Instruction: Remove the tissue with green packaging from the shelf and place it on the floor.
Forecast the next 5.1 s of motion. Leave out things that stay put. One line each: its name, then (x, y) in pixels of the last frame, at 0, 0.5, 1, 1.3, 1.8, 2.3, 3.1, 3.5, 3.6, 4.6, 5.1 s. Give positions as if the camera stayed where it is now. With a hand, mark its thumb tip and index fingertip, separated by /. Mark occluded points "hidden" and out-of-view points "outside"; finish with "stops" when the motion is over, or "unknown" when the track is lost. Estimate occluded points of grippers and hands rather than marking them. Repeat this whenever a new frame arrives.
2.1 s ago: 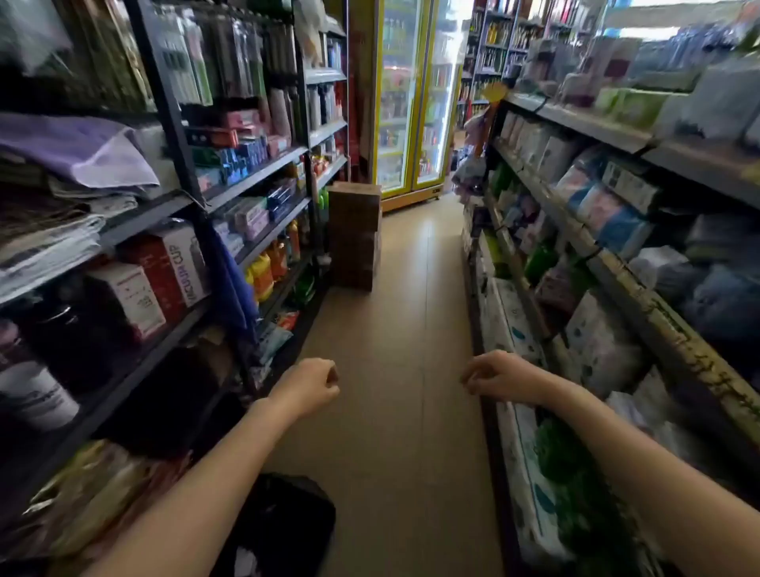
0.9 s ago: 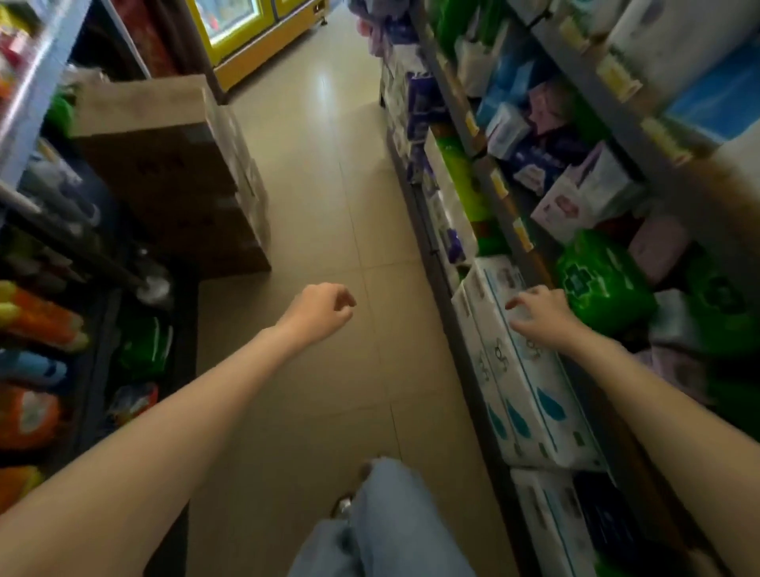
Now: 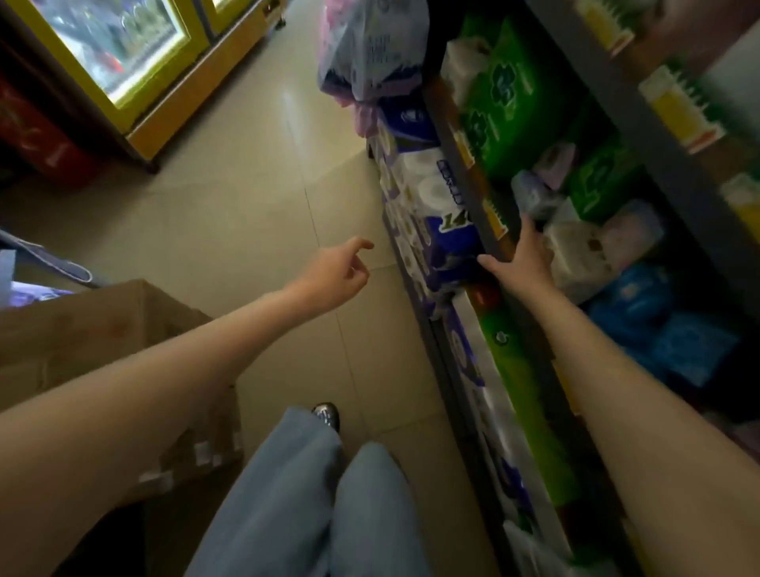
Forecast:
green tissue pack: (522, 101) (522, 101) (474, 96) (383, 152) (391, 209) (368, 235) (324, 221) (361, 247) (367, 254) (375, 269) (375, 269)
green tissue pack: (481, 137) (481, 137) (481, 137) (481, 137) (481, 137) (481, 137) (481, 137) (481, 137) (481, 137) (481, 137) (489, 119)
cream-white tissue pack: (582, 256) (582, 256) (582, 256) (582, 256) (566, 254) (561, 259) (362, 262) (378, 294) (383, 301) (393, 317) (393, 317)
left hand: (364, 272)/(371, 242) (401, 149)/(403, 117) (394, 113)/(432, 36) (350, 150)/(391, 90) (377, 210)/(418, 169) (357, 239)/(406, 208) (312, 221)/(347, 210) (353, 253)/(380, 244) (359, 260)/(384, 252) (384, 129)/(400, 118) (413, 127)/(438, 115)
right hand: (480, 255)/(525, 210) (503, 120)/(564, 134) (441, 117)/(505, 111) (378, 150)/(412, 119) (540, 246)/(610, 267) (544, 279)/(599, 250) (346, 268)/(384, 262) (367, 298)/(395, 296) (372, 304)/(399, 301) (398, 137)/(410, 104) (486, 157)/(519, 131)

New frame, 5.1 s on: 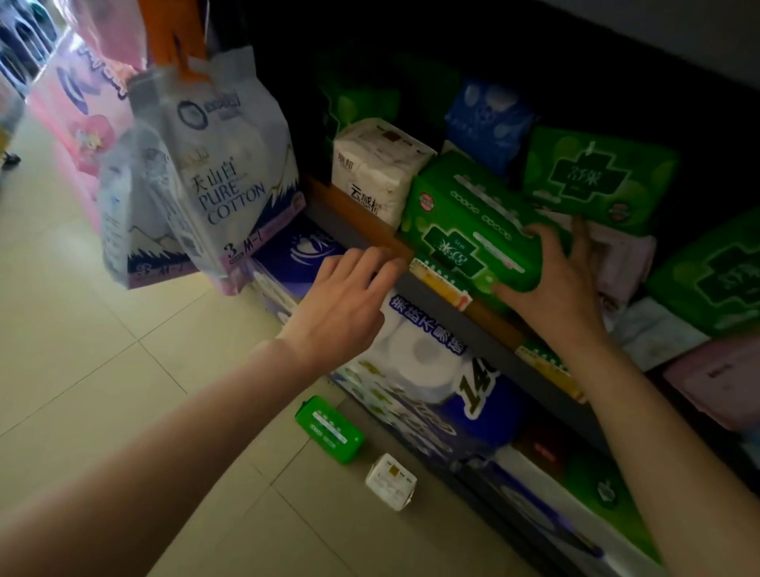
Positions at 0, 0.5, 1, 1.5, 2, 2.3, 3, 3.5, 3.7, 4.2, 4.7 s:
green tissue pack: (475, 232) (473, 276) (390, 337) (391, 318) (368, 318) (274, 389) (215, 496) (200, 506) (196, 523) (246, 484) (306, 436)
green tissue pack: (597, 178) (597, 178) (597, 178) (563, 178) (544, 193) (469, 310) (308, 491) (275, 492) (285, 503) (316, 512) (316, 512)
left hand: (367, 301)/(396, 261) (431, 327)/(479, 206) (395, 370)/(402, 268) (399, 351)/(400, 249) (373, 354)/(377, 252) (275, 418)/(295, 317) (216, 514)/(215, 458) (198, 516)/(193, 478) (204, 523)/(188, 499) (239, 492)/(238, 480) (300, 515)/(314, 465)
right hand: (491, 285)/(521, 230) (486, 345)/(535, 256) (585, 237)/(664, 152) (519, 241)/(621, 179) (499, 248)/(599, 172) (457, 341)/(531, 271) (318, 486)/(333, 480) (281, 520)/(272, 474) (286, 507)/(285, 463) (269, 499)/(278, 470) (312, 439)/(323, 410)

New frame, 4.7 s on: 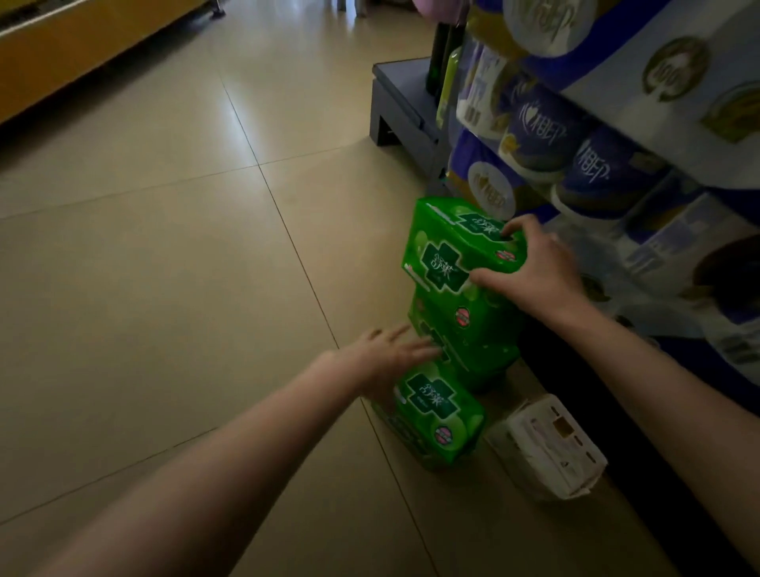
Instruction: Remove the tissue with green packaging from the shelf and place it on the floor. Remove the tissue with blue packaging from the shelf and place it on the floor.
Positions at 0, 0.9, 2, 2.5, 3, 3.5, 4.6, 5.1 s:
green tissue pack: (469, 343) (460, 328) (411, 248) stops
green tissue pack: (463, 256) (363, 283) stops
green tissue pack: (431, 408) (295, 372) (418, 384) (467, 328) (463, 315) stops
cream-white tissue pack: (547, 449) (547, 449) (547, 449) (547, 449) (581, 488) (637, 545) stops
left hand: (394, 408)/(439, 343) (274, 388)/(303, 321) (376, 343)/(398, 302) (374, 352)/(409, 315) (468, 366)/(499, 337) (475, 281)/(504, 237) unknown
right hand: (468, 272)/(500, 233) (415, 323)/(446, 284) (425, 378)/(428, 317) (463, 350)/(488, 319) (573, 505)/(572, 431) (558, 361)/(546, 300) unknown

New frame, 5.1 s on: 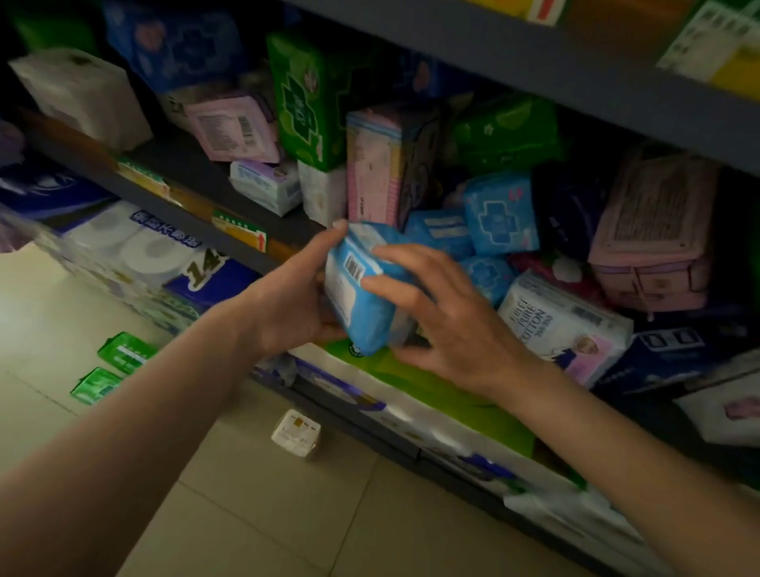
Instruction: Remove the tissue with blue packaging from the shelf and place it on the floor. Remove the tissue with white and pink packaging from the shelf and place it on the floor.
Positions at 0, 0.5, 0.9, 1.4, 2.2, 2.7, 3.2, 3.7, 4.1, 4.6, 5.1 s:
small blue tissue pack: (368, 288) (347, 293) (328, 331) (335, 294) (270, 460) (299, 516) (325, 540) (335, 498) (345, 503) stops
small blue tissue pack: (500, 214) (500, 214) (478, 213) (459, 210) (390, 495) (341, 463) (352, 454) stops
left hand: (351, 232)/(382, 260) (321, 291)/(323, 289) (315, 363)/(311, 308) (323, 336)/(309, 264) (269, 475)/(265, 428) (289, 539)/(299, 484) (305, 562)/(326, 513) (287, 550)/(302, 499) (354, 495)/(361, 444) (544, 510)/(557, 446) outside
right hand: (386, 334)/(366, 271) (495, 247)/(541, 161) (477, 242)/(491, 170) (461, 236)/(459, 182) (381, 499)/(393, 447) (343, 481)/(346, 454) (336, 537)/(332, 509) (346, 525)/(347, 501) (435, 493)/(428, 473) outside outside

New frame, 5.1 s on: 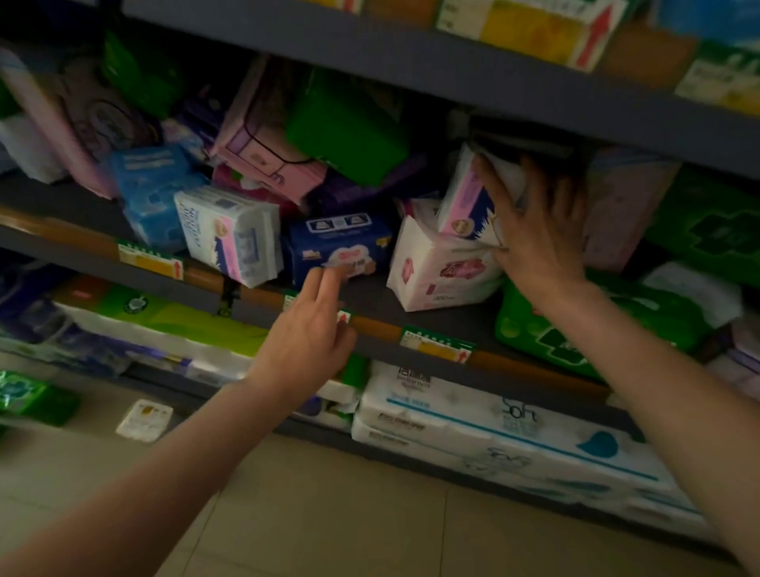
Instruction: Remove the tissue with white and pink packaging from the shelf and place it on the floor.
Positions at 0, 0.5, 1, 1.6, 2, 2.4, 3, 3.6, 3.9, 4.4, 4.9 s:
white and pink Pure Cotton pack: (484, 199) (405, 361) (327, 344) (307, 342) (315, 360) (256, 406) (246, 496) (284, 451) (279, 448) stops
white and pink Pure Cotton pack: hidden (516, 177) (520, 168) (468, 207) (479, 211) (370, 366) (322, 490) (318, 470) (319, 472) stops
green tissue pack: (600, 321) (600, 321) (600, 321) (600, 321) (600, 321) (600, 321) (600, 321) (600, 321) (600, 321) (600, 321) (582, 325)
left hand: (350, 315)/(349, 262) (385, 355)/(367, 320) (310, 400)/(325, 360) (295, 410)/(315, 366) (303, 431)/(317, 368) (218, 505)/(274, 432) (244, 506)/(235, 484) (264, 474)/(272, 441) (259, 492)/(271, 455) (385, 413)/(401, 377) (532, 403)/(560, 331)
right hand: (501, 248)/(488, 151) (435, 407)/(426, 277) (431, 212)/(444, 148) (479, 226)/(462, 157) (496, 249)/(511, 180) (379, 389)/(399, 334) (319, 509)/(324, 462) (323, 487)/(318, 460) (318, 497)/(320, 472) (504, 420)/(513, 380) (620, 355)/(643, 285)

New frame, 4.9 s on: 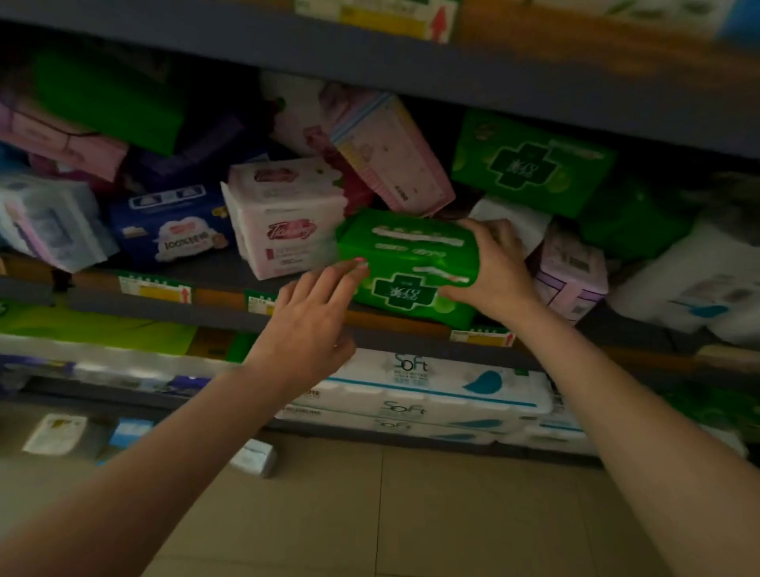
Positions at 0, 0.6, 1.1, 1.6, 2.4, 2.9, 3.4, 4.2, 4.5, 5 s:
green tissue pack: (410, 268) (487, 399) (401, 336) (359, 326) (221, 385) outside outside outside outside outside
green tissue pack: (532, 163) (532, 163) (503, 174) (480, 184) (416, 285) (28, 456) outside outside outside outside
left hand: (346, 344)/(363, 273) (482, 394)/(480, 329) (440, 320)/(412, 268) (399, 315)/(370, 263) (247, 360)/(219, 308) outside outside outside outside outside
right hand: (440, 291)/(458, 223) (515, 325)/(540, 276) (514, 224)/(560, 186) (513, 158)/(560, 204) (405, 329)/(457, 293) outside/(88, 415) outside outside outside outside

